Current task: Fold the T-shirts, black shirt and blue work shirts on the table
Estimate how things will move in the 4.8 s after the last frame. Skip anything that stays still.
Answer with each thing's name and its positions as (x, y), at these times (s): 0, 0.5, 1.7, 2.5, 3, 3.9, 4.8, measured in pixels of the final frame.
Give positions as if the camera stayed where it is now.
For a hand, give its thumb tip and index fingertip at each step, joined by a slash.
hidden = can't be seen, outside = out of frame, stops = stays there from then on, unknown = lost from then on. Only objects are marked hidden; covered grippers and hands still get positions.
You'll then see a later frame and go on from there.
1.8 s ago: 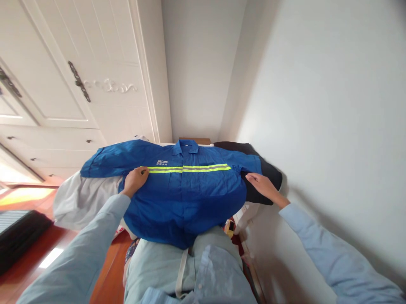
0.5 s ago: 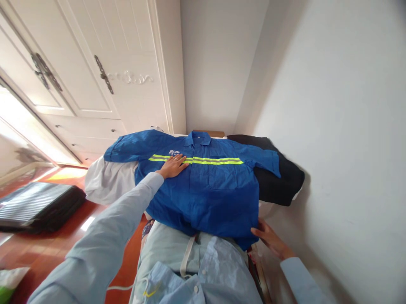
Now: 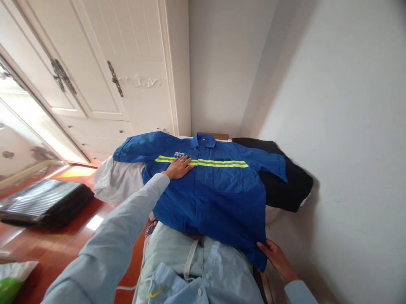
left hand: (193, 166)/(192, 160) (144, 174)/(149, 172) (141, 180)/(141, 181) (138, 200)/(141, 201) (127, 216)/(135, 222) unknown
right hand: (257, 241)/(252, 238) (243, 230)/(241, 233) unknown

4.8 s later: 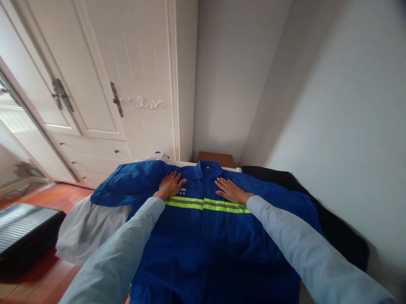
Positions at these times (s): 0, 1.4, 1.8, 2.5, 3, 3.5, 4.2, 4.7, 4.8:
left hand: (185, 179)/(180, 173) (187, 181)/(180, 173) (186, 181)/(180, 173) (185, 181)/(180, 173) (183, 180)/(183, 179) (201, 218)/(198, 207) (176, 207)/(169, 200) (214, 215)/(210, 198) (213, 215)/(210, 198)
right hand: (215, 192)/(214, 181) (197, 197)/(200, 184) (216, 195)/(220, 184) (204, 219)/(207, 200) (219, 214)/(225, 200) (193, 247)/(194, 222) (215, 245)/(219, 219) (227, 253)/(229, 222) (247, 253)/(246, 224)

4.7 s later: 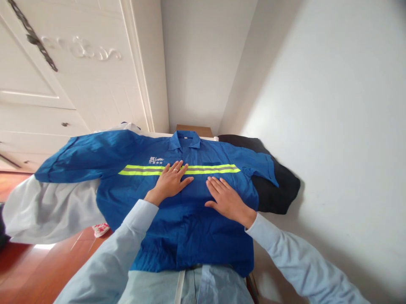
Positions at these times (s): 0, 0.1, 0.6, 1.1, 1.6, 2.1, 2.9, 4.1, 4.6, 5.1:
blue work shirt with reflective stripe: (184, 194) (184, 193) (182, 193) (182, 194) (182, 191) (182, 189) (183, 186) stops
left hand: (192, 178)/(188, 165) (191, 178)/(188, 165) (192, 178)/(188, 165) (191, 178)/(188, 165) (192, 178)/(188, 165) (191, 178)/(187, 165) (191, 178)/(187, 165) (198, 167)/(195, 160) (220, 179)/(218, 168) (224, 184)/(219, 168)
right hand: (204, 205)/(205, 182) (220, 202)/(220, 181) (258, 196)/(248, 179) (203, 188)/(205, 172) (257, 171)/(254, 172) (270, 174)/(272, 174) (219, 172)/(213, 166) (237, 151)/(233, 152) (220, 144)/(220, 143) (217, 143)/(217, 138)

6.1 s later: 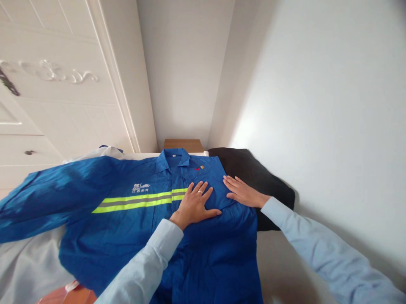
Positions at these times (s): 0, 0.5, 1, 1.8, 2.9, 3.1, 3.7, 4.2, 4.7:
blue work shirt with reflective stripe: (170, 218) (170, 218) (171, 219) (172, 224) (175, 223) (176, 224) (180, 230) (169, 232) (168, 226)
right hand: (226, 195)/(220, 182) (238, 192)/(236, 189) (241, 191)/(240, 194) (216, 204)/(213, 188) (217, 208)/(213, 190) (218, 208)/(214, 190) (218, 207)/(214, 190) (182, 179)/(182, 176) (126, 167)/(134, 166)

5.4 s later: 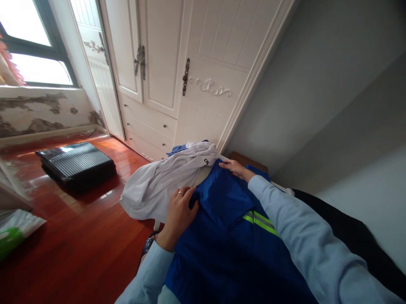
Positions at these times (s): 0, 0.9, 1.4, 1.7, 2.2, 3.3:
blue work shirt with reflective stripe: (241, 236) (238, 239) (239, 238) (240, 238) (240, 237) (244, 245)
left hand: (195, 199)/(197, 188) (212, 199)/(209, 186) (213, 209)/(206, 192) (211, 206)/(203, 195) (231, 215)/(232, 200) (237, 240)/(235, 211)
right hand: (218, 165)/(220, 164) (206, 186)/(202, 176) (210, 178)/(210, 167) (211, 178)/(210, 168) (210, 178)/(209, 168) (222, 198)/(217, 185)

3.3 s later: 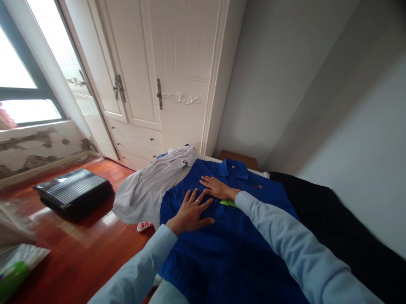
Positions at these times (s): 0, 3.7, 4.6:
blue work shirt with reflective stripe: (223, 226) (265, 254) (236, 195)
left hand: (214, 222)/(213, 200) (131, 185)/(132, 184) (204, 150)/(205, 150)
right hand: (203, 191)/(199, 181) outside (278, 175)/(281, 173)

